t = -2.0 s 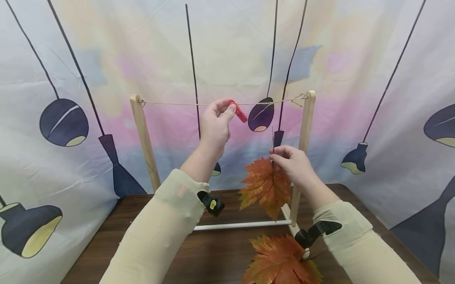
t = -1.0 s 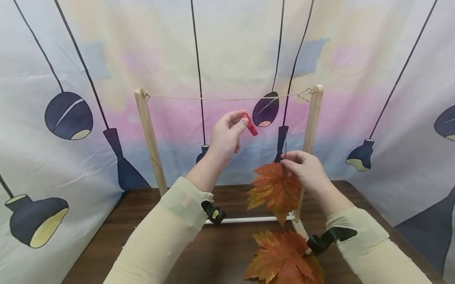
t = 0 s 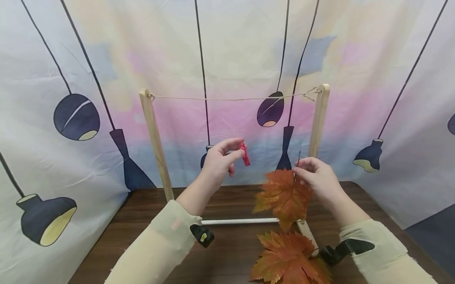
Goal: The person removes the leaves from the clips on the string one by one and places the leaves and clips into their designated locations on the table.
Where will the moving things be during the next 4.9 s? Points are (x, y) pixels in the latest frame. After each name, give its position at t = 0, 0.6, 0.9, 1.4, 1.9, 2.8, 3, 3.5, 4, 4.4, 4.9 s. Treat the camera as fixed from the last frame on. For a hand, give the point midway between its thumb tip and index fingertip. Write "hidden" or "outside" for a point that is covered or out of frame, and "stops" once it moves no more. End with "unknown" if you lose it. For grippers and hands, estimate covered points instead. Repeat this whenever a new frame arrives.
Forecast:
red clothespin: (245, 154) (238, 168) (235, 173) (225, 180) (215, 190) (204, 202) (202, 204) (196, 208) (192, 211) (190, 215) (188, 218)
orange maple leaf: (284, 196) (284, 199) (282, 202) (281, 207) (280, 214) (281, 220) (281, 223) (280, 230) (279, 233) (278, 239) (275, 242)
left hand: (239, 146) (232, 161) (228, 167) (219, 176) (208, 185) (195, 198) (192, 200) (186, 206) (182, 209) (179, 209) (178, 214)
right hand: (289, 167) (290, 175) (290, 180) (291, 186) (292, 191) (296, 201) (297, 204) (297, 211) (296, 216) (295, 223) (295, 227)

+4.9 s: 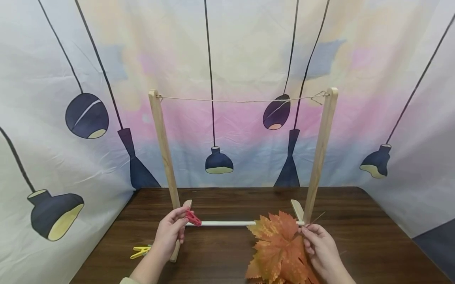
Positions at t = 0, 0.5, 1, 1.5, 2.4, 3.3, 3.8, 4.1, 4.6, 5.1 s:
red clothespin: (193, 219) (190, 221) (187, 224) (184, 225) (178, 229) (166, 233) (156, 237) (150, 240) (141, 245) (136, 246)
orange maple leaf: (279, 245) (276, 245) (276, 249) (276, 252) (281, 257) (283, 259) stops
left hand: (182, 214) (180, 216) (178, 219) (174, 220) (167, 226) (155, 229) (145, 233) (137, 236) (129, 241) (123, 242)
right hand: (299, 230) (299, 232) (297, 236) (296, 239) (302, 237) (311, 239) (317, 238) (321, 238) (326, 239) (326, 242)

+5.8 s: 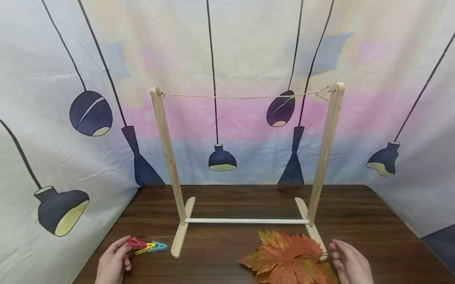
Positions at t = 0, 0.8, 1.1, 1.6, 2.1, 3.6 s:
left hand: (125, 241) (120, 247) (118, 249) (118, 254) (120, 255) (125, 233)
right hand: (330, 241) (336, 245) (338, 245) (339, 247) (339, 246) (346, 233)

